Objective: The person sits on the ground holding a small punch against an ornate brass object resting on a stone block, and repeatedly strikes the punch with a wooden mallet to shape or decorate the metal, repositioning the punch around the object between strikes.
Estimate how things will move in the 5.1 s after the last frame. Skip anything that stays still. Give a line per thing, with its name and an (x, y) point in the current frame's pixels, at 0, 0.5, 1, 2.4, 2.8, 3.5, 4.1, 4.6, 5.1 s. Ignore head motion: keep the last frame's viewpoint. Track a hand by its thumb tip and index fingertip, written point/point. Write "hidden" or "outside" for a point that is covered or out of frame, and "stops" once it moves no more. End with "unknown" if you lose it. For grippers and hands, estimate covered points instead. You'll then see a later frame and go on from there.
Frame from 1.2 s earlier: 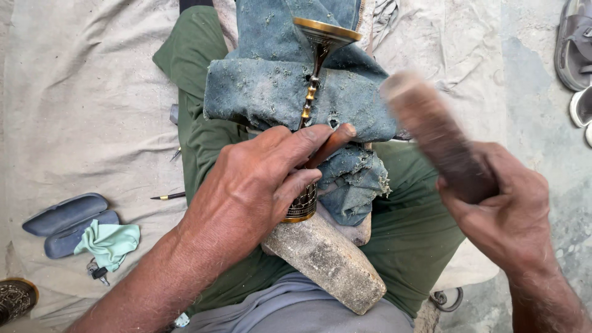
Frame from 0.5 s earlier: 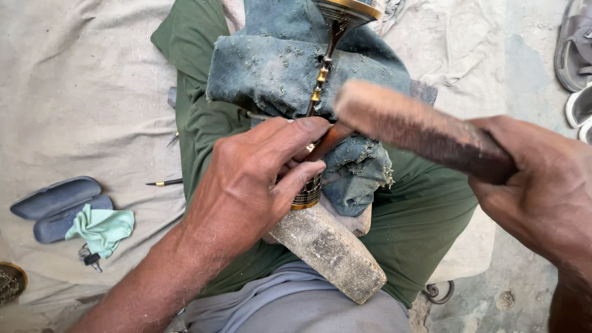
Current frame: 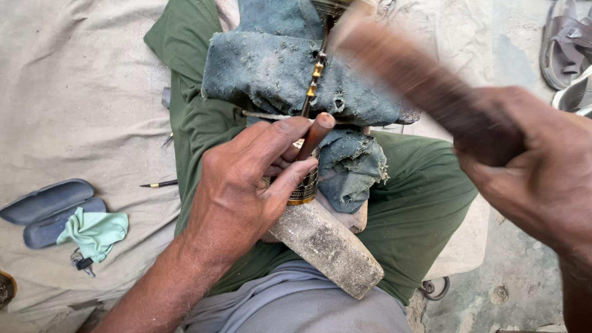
wooden mallet stick: (427, 88) (558, 73) (320, 132) (525, 146) (463, 160) (564, 135) (448, 167) (573, 183) (587, 159)
wooden-handled punch: (313, 139) (306, 143) (271, 173) (308, 153) (327, 162) (331, 160) (332, 159) (325, 154) (326, 157)
left hand: (314, 164)/(315, 121) (309, 170)/(302, 129) (269, 187)/(270, 160) (310, 184)/(316, 141) (312, 188)/(326, 147) (314, 184)/(327, 146) (316, 184)/(328, 142) (314, 183)/(321, 137) (310, 184)/(326, 142)
right hand: (468, 130)/(461, 108) (473, 131)/(491, 97) (356, 202)/(350, 172) (443, 229)/(475, 179) (458, 228)/(488, 162) (463, 230)/(495, 163) (466, 219)/(495, 162) (494, 197)/(518, 153) (490, 205)/(554, 137)

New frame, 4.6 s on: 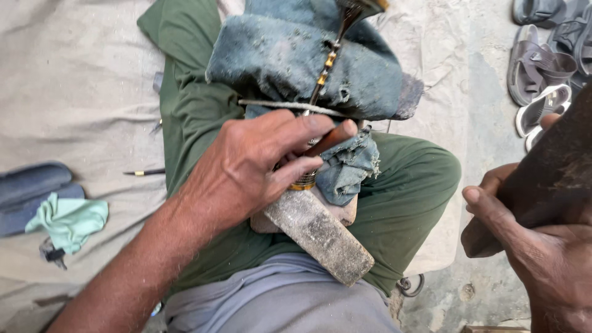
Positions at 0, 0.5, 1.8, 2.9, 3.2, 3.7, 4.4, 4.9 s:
wooden mallet stick: (541, 176) (553, 154) (542, 85) (447, 127) (467, 113) (548, 115) (451, 117) (555, 90)
wooden-handled punch: (330, 140) (330, 143) (331, 129) (333, 135) (335, 126) (334, 125) (329, 128) (329, 125)
left hand: (318, 167)/(328, 123) (313, 169)/(332, 128) (317, 158)/(326, 115) stops
right hand: (476, 187)/(496, 150) (473, 194)/(527, 135) (472, 158)/(485, 130) (468, 167)/(482, 129) (482, 157)/(495, 125) (473, 150)/(485, 112) (486, 166)/(490, 132) (468, 141)/(464, 107)

